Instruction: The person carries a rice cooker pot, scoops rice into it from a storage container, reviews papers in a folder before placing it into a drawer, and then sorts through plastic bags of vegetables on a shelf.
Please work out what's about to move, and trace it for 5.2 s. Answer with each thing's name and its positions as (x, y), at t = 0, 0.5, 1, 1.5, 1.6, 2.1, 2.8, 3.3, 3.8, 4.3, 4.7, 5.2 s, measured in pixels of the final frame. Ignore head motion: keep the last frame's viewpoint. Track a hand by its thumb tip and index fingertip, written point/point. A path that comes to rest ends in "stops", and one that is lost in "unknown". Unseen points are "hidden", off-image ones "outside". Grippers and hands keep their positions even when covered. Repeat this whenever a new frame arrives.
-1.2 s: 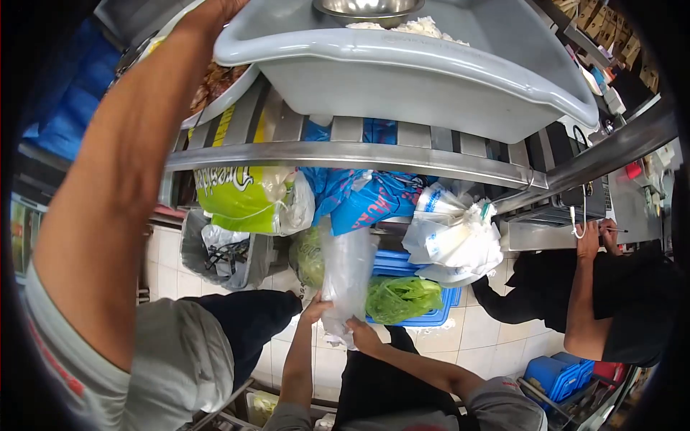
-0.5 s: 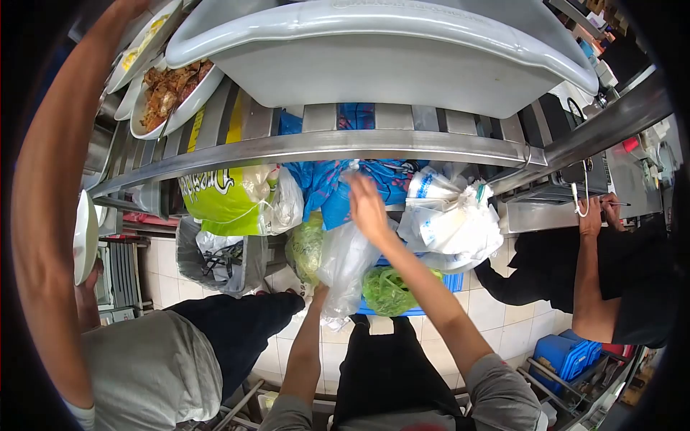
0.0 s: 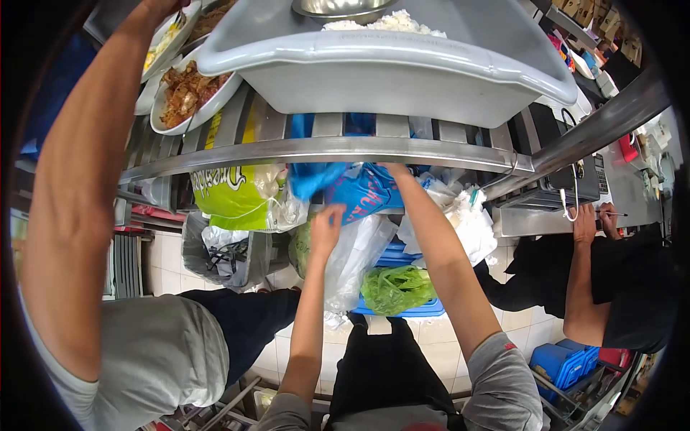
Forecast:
plain blue plastic bag: (315, 175) (350, 131) (353, 131) (357, 129) (357, 128) (299, 185) (299, 185) (299, 185) (389, 268) (360, 299) (365, 313) (321, 337)
blue bag with pink print: (367, 194) (381, 190) (378, 192) (380, 188) (380, 188) (377, 185) (433, 227) (433, 227) (433, 227) (433, 227) (433, 227) hidden
small twisted white plastic bag: hidden hidden hidden (365, 179) (361, 184) (364, 184) (362, 184) (319, 225) (380, 278) (357, 304) (355, 315) (353, 325)
left hand: (340, 215)/(341, 212) (360, 170)/(355, 166) (362, 163)/(358, 164) (370, 194)/(368, 196) (368, 203)/(365, 206) (369, 207)/(367, 207) (356, 195)/(354, 186) (324, 249)/(327, 237) (352, 247)/(348, 242) (329, 274)/(336, 269) (318, 279)/(320, 273) (324, 327)/(333, 317)
right hand: (372, 148)/(372, 137) (381, 150)/(384, 140) (384, 147)/(386, 138) (383, 149)/(385, 140) (383, 150)/(385, 141) (369, 175)/(369, 168) (384, 183)/(391, 187) (336, 227)/(329, 198) (429, 287)/(421, 269) (406, 270)/(411, 254) (476, 219)/(482, 216) outside/(386, 420)

